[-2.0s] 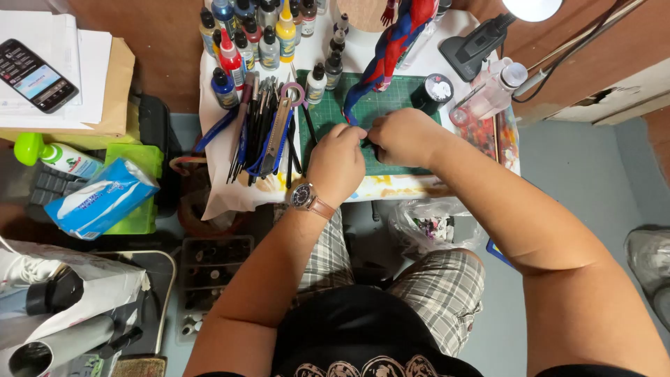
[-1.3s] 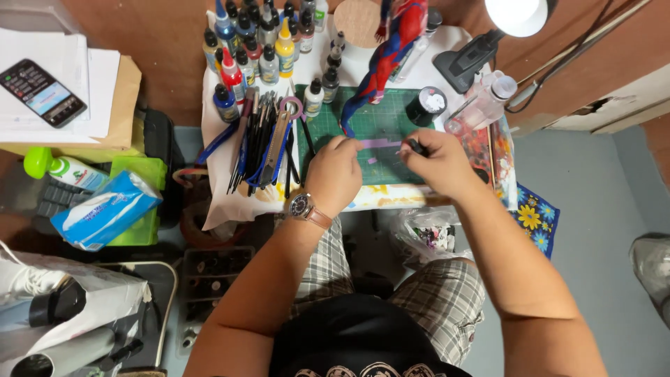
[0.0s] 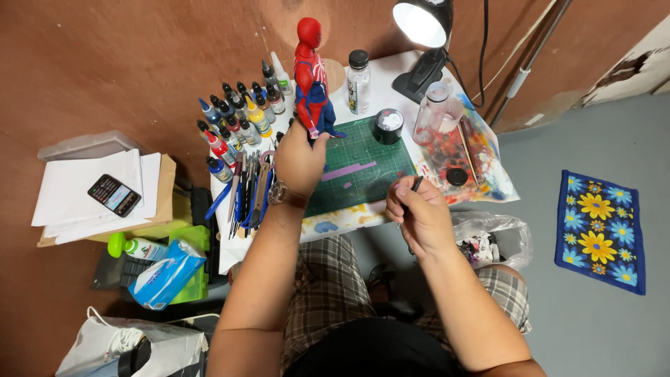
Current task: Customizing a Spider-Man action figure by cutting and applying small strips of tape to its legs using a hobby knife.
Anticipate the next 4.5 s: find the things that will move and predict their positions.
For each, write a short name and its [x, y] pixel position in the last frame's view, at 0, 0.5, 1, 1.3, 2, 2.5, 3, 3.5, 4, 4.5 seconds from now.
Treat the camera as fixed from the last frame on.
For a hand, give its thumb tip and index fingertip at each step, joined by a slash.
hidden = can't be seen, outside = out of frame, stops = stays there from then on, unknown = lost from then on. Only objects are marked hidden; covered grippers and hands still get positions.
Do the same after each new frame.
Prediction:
Spider-Man action figure: [313, 92] [301, 103] [316, 169] [314, 173] [309, 190] [300, 198] stops
black tweezers: [416, 185] [423, 187] [409, 216] [400, 220] [390, 224] [408, 220] [397, 227] [393, 225] stops
small purple tape piece: hidden hidden [382, 212] [373, 215] [365, 220] [364, 217] [362, 215] [358, 215] stops
left hand: [326, 132]/[309, 117] [340, 144]/[327, 135] [388, 182]/[367, 171] [390, 185]/[366, 170] [385, 186]/[364, 177] [376, 186]/[359, 173] [377, 185]/[359, 174] [376, 188]/[357, 169] [376, 186]/[351, 162] [379, 182]/[348, 154]
right hand: [396, 190]/[398, 191] [402, 191]/[403, 194] [380, 214]/[384, 222] [373, 215]/[377, 221] [367, 219]/[369, 224] [385, 222]/[378, 219] [370, 224]/[363, 222] [369, 225]/[358, 220] stops

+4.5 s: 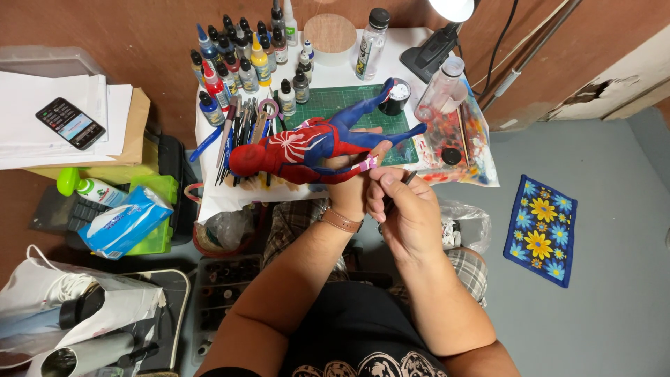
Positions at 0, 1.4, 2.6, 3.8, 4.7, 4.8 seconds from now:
Spider-Man action figure: [317, 142] [322, 144] [359, 146] [391, 175] [388, 171] [385, 169]
black tweezers: [406, 180] [408, 180] [502, 227] [468, 242] stops
left hand: [392, 141]/[367, 106] [387, 160]/[377, 127] [402, 214]/[390, 201] [414, 247]/[400, 231] [415, 241]/[400, 227] [415, 237]/[399, 226]
right hand: [382, 177]/[371, 173] [381, 177]/[370, 175] [505, 240]/[512, 222] [422, 231]/[433, 246] [426, 233]/[438, 241] [426, 228]/[439, 239]

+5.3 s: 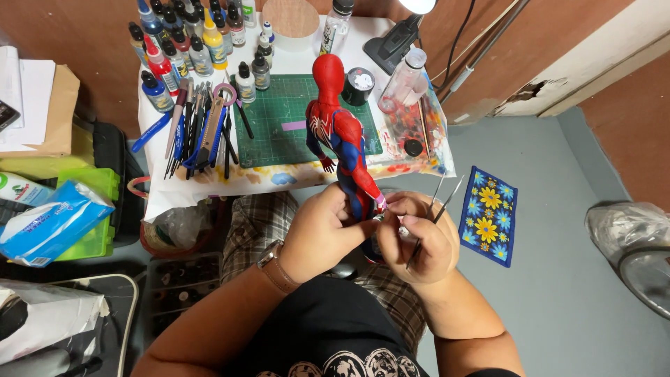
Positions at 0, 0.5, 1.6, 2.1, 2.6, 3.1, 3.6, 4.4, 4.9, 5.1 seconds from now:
Spider-Man action figure: [347, 155] [348, 156] [349, 156] [352, 159] [357, 165] [361, 166] [361, 164] stops
black tweezers: [431, 219] [429, 216] [418, 213] [424, 219] [426, 229] [432, 233] [433, 229] [428, 230] [416, 228] [414, 223]
left hand: [384, 223]/[365, 216] [383, 223]/[363, 215] [387, 225]/[371, 215] [379, 229]/[369, 215] [383, 234]/[373, 220] [384, 238]/[377, 222] [383, 236]/[373, 222] [382, 235]/[372, 222] [385, 234]/[371, 221] [379, 228]/[365, 218]
right hand: [388, 211]/[404, 220] [388, 207]/[403, 217] [384, 205]/[390, 213] [383, 212]/[390, 223] [388, 218]/[391, 229] [391, 220]/[395, 230] [391, 218]/[398, 229] [390, 220]/[393, 228] [385, 225]/[387, 227] [384, 217]/[385, 219]

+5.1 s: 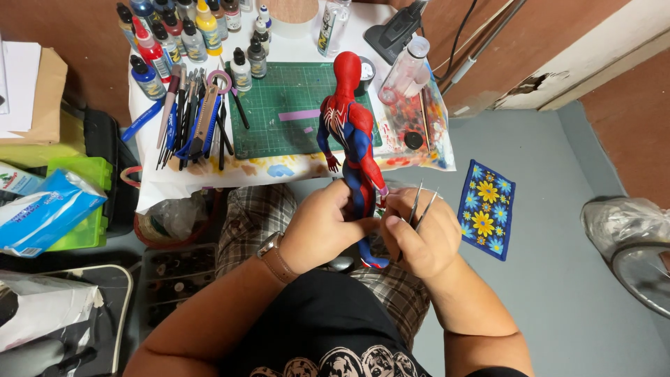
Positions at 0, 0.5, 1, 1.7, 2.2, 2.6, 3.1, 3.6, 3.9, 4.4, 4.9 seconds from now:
black tweezers: [415, 218] [424, 213] [434, 218] [415, 185] [434, 192] [444, 207] [441, 208] [425, 211] stops
left hand: [379, 222]/[364, 212] [386, 214]/[375, 201] [390, 223]/[381, 205] [393, 227]/[392, 201] [387, 230]/[389, 202] [381, 229]/[380, 205] [384, 225]/[378, 209] [377, 227]/[375, 213] [376, 227]/[377, 211] [376, 228]/[376, 210] [381, 225]/[375, 210]
right hand: [384, 211]/[386, 214] [387, 210]/[393, 221] [397, 216]/[404, 222] [384, 206]/[405, 181] [396, 206]/[424, 179] [473, 227]/[438, 188] [446, 214]/[440, 198] [431, 210]/[419, 203] stops

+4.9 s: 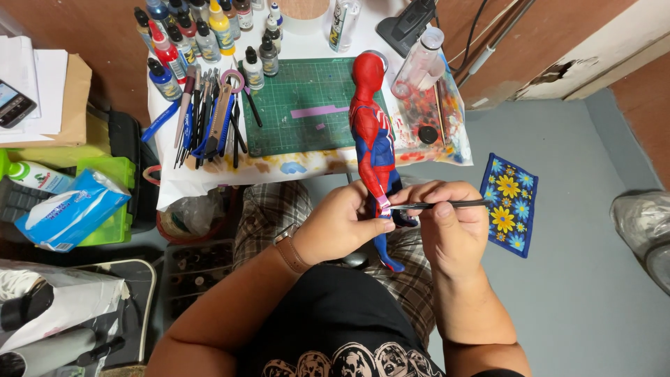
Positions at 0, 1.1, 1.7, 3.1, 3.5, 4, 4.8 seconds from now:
black tweezers: [439, 205] [424, 227] [415, 213] [416, 205] [417, 207] [415, 212] [416, 214]
left hand: [394, 221]/[388, 206] [392, 220]/[378, 206] [383, 215]/[362, 209] [375, 214]/[361, 207] [375, 215]/[361, 209] [377, 215]/[361, 210] [384, 214]/[364, 208]
right hand: [440, 204]/[431, 200] [397, 206]/[398, 202] [402, 206]/[404, 209] [402, 198]/[402, 203] [401, 201]/[402, 203] stops

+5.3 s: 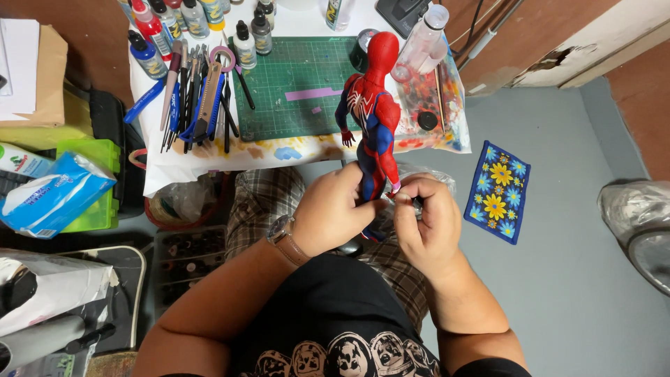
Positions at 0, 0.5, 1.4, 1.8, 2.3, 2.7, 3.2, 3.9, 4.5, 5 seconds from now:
black tweezers: [417, 203] [415, 201] [415, 200] [415, 200] [415, 202] [417, 200] [437, 192] [424, 192] [424, 194] [420, 199]
left hand: [384, 204]/[362, 197] [381, 202]/[361, 195] [384, 202]/[365, 195] [383, 201]/[365, 196] [382, 202]/[363, 196] [380, 202]/[361, 196] [389, 211]/[385, 196] [389, 214]/[393, 193] [395, 217]/[388, 197] [391, 209]/[378, 196]
right hand: [405, 192]/[406, 194] [403, 191]/[404, 192] [406, 189]/[406, 191] [405, 190]/[404, 191] [403, 191]/[404, 193] [402, 193]/[408, 194] [416, 184]/[419, 180] [398, 185]/[398, 177] [388, 191]/[392, 188] [387, 189]/[394, 184]

